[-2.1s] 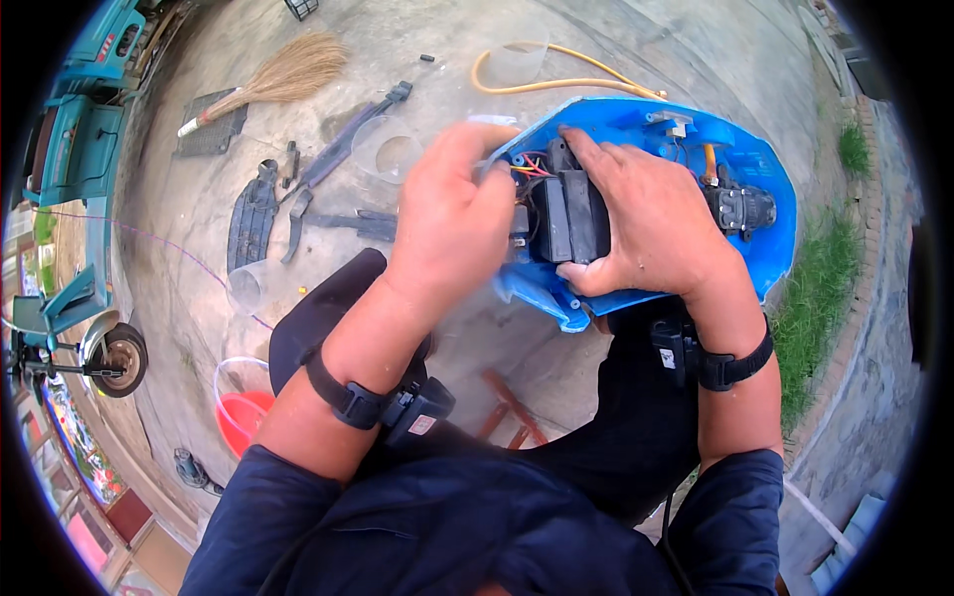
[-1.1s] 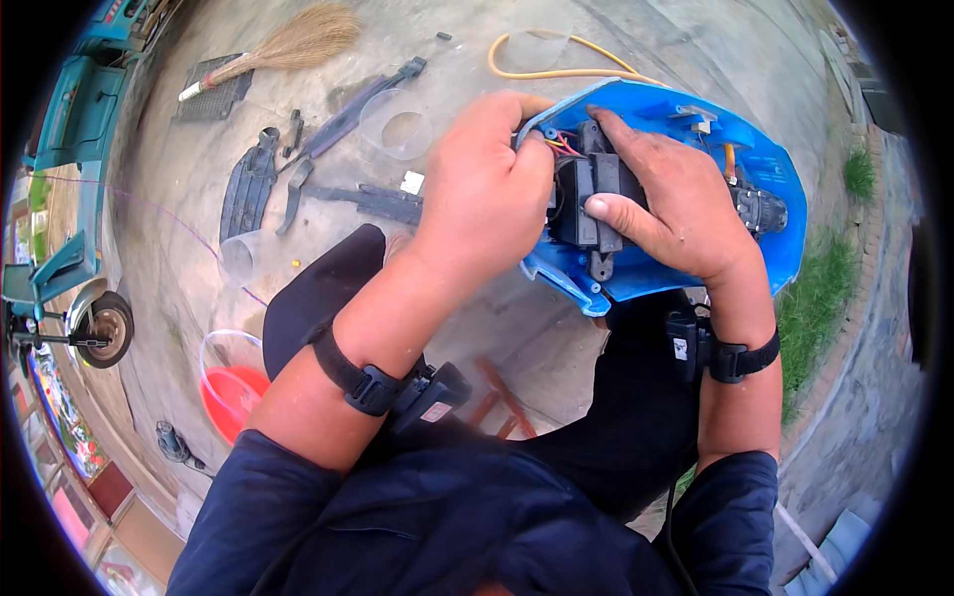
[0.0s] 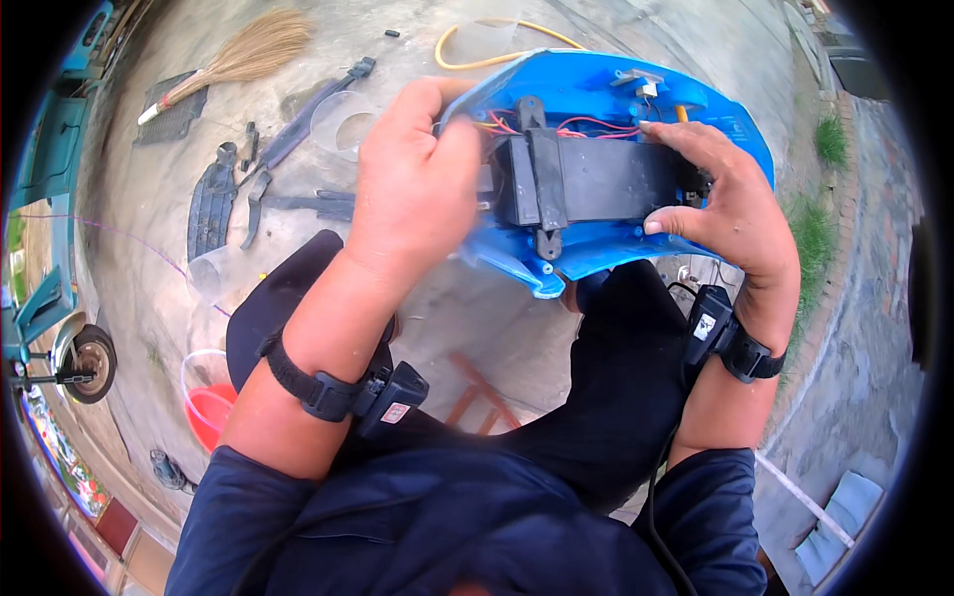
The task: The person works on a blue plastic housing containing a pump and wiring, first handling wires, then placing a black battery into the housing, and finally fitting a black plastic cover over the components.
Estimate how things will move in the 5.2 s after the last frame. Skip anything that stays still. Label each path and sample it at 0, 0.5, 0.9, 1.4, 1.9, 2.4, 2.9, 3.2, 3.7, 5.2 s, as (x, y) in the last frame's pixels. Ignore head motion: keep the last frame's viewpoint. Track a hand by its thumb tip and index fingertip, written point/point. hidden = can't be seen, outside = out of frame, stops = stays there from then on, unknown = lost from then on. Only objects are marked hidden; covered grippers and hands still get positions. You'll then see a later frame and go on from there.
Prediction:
right hand: (653, 223)/(652, 128) (658, 222)/(651, 136) (659, 223)/(650, 135) (666, 219)/(659, 135) (659, 213)/(657, 131) (658, 212)/(651, 130) (656, 210)/(649, 129) (656, 209)/(649, 127) (630, 211)/(626, 128) (631, 219)/(603, 114)

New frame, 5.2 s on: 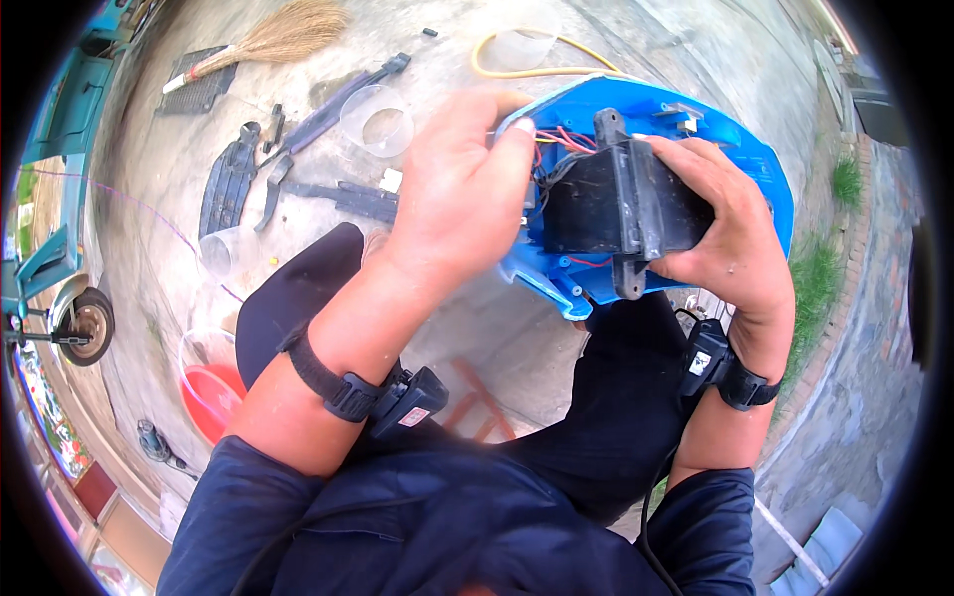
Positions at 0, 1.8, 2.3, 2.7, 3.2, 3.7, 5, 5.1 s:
black battery with bracket: (629, 203) (762, 193) (770, 187) (774, 186) (772, 185) (770, 185) (762, 179) (761, 180)
right hand: (657, 250)/(645, 145) (817, 256)/(790, 184) (831, 251)/(809, 181) (833, 242)/(810, 179) unknown

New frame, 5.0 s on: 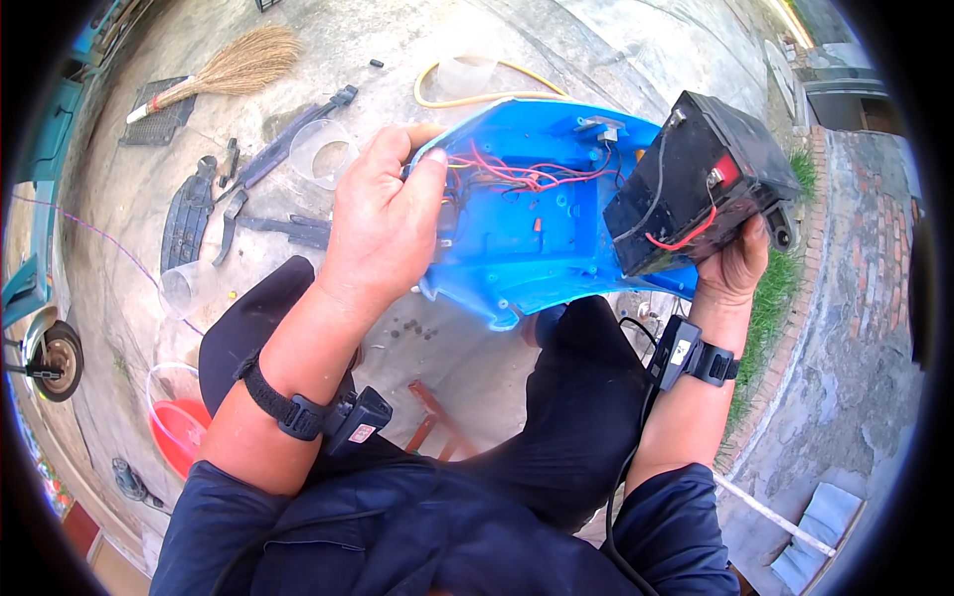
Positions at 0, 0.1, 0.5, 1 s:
right hand: (761, 228)/(733, 171) (760, 225)/(733, 169) (753, 225)/(727, 169) (725, 225)/(715, 165)

